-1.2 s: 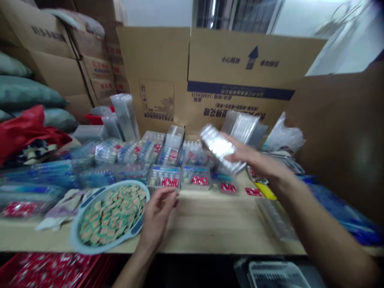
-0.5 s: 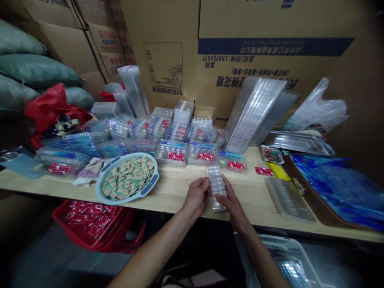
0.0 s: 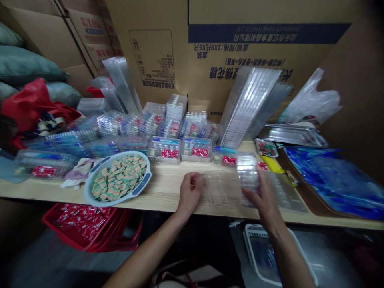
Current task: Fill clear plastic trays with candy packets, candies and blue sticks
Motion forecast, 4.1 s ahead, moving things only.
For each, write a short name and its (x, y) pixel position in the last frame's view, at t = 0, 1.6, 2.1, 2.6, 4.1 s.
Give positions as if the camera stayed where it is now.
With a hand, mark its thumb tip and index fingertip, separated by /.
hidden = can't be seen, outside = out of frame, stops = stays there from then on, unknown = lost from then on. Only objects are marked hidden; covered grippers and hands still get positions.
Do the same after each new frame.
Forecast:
stack of clear plastic trays: (248, 176) hidden (237, 177) (243, 177) (276, 137)
clear plastic tray: hidden hidden hidden (221, 194) (174, 182)
clear plastic tray: (210, 189) (194, 182) (198, 183) (209, 183) (209, 183)
left hand: (206, 178)/(202, 176) (175, 176)/(175, 178) (221, 210)/(220, 192) (229, 197)/(229, 188) (184, 196)/(177, 182)

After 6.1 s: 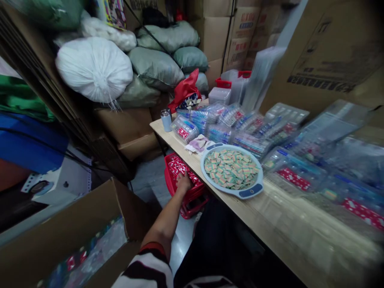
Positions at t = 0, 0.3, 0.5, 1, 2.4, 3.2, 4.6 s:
red candy packet: hidden hidden hidden hidden (286, 199) (295, 203) (282, 203)
red candy packet: hidden hidden hidden hidden (343, 238) outside outside
red candy packet: hidden hidden (176, 168) (177, 157) (220, 177) stops
left hand: (193, 186)/(187, 174) (186, 176)/(183, 171) (184, 169)/(180, 167) (182, 157)/(181, 158) (296, 206)/(302, 202) (324, 213)/(299, 205) (291, 206)/(288, 198)

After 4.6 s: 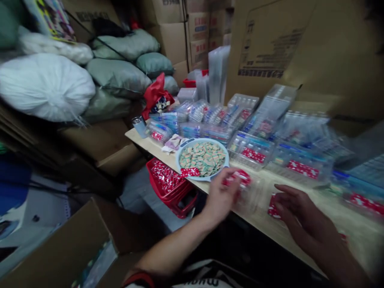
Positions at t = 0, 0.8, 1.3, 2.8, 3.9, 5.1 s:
red candy packet: (238, 178) (231, 188) stops
red candy packet: (190, 172) (182, 169) hidden hidden hidden hidden
small green and beige candies: hidden hidden hidden (204, 145) (195, 140) (190, 140)
left hand: (240, 178)/(240, 173) (182, 167)/(180, 171) (157, 161)/(155, 157) (203, 142)/(204, 141) (198, 137)/(198, 134) (193, 138)/(191, 134)
right hand: (276, 204)/(273, 190) (209, 159)/(207, 145) (207, 154)/(203, 150) (207, 143)/(207, 146) (207, 145)/(209, 147) (203, 156)/(203, 150)

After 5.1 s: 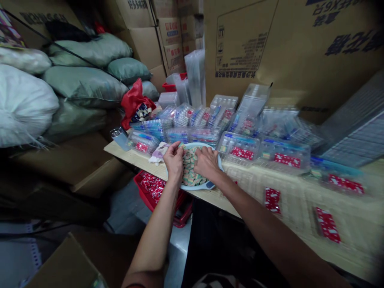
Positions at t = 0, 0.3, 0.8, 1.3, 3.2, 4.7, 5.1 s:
small green and beige candies: (181, 147) (188, 152) (197, 151) (200, 148) (239, 174) (238, 177) (238, 177)
left hand: (183, 145)/(181, 141) (190, 152)/(188, 147) (197, 152)/(197, 149) (199, 152)/(198, 147) (241, 176)/(241, 175) (191, 150)/(193, 147) (191, 149)/(191, 147)
right hand: (197, 162)/(196, 155) (198, 153)/(198, 153) (202, 148)/(200, 148) (200, 151)/(196, 144) (260, 212)/(247, 200) (193, 152)/(191, 153) (196, 153)/(193, 146)

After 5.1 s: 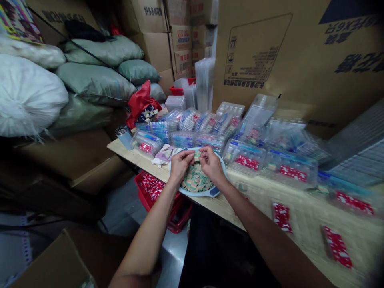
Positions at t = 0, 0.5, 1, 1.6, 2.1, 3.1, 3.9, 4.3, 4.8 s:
small green and beige candies: (196, 154) (189, 153) (195, 154) (195, 154) (186, 150) (283, 193) (276, 190) stops
left hand: (196, 154)/(196, 152) (189, 153)/(189, 148) (193, 154)/(194, 151) (192, 156)/(192, 152) (193, 152)/(189, 147) (277, 190)/(284, 194) (225, 166)/(232, 162) (199, 162)/(202, 159) (194, 152)/(196, 151)
right hand: (200, 158)/(199, 151) (201, 170)/(199, 164) (200, 157)/(198, 158) (199, 157)/(199, 157) (213, 166)/(205, 162) (263, 228)/(254, 210) (267, 226)/(254, 211) (223, 176)/(215, 169) (206, 155)/(205, 156)

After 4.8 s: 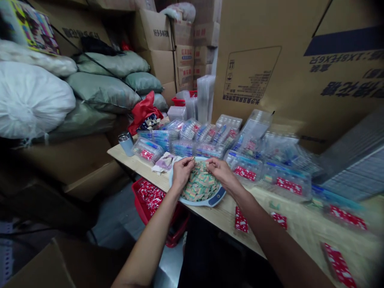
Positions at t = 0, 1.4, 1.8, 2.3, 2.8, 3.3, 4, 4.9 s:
small green and beige candies: (193, 162) (202, 161) (227, 159) (328, 209) (328, 216) (328, 223) (323, 217) (331, 210)
left hand: (195, 161)/(196, 160) (203, 163)/(202, 159) (235, 165)/(226, 156) (331, 216)/(336, 215) unknown
right hand: (207, 165)/(205, 166) (210, 172)/(204, 157) (242, 201)/(235, 181) (315, 266)/(310, 242) (316, 273)/(311, 245) (315, 278)/(311, 249) (314, 277)/(309, 249) (323, 280)/(317, 249)

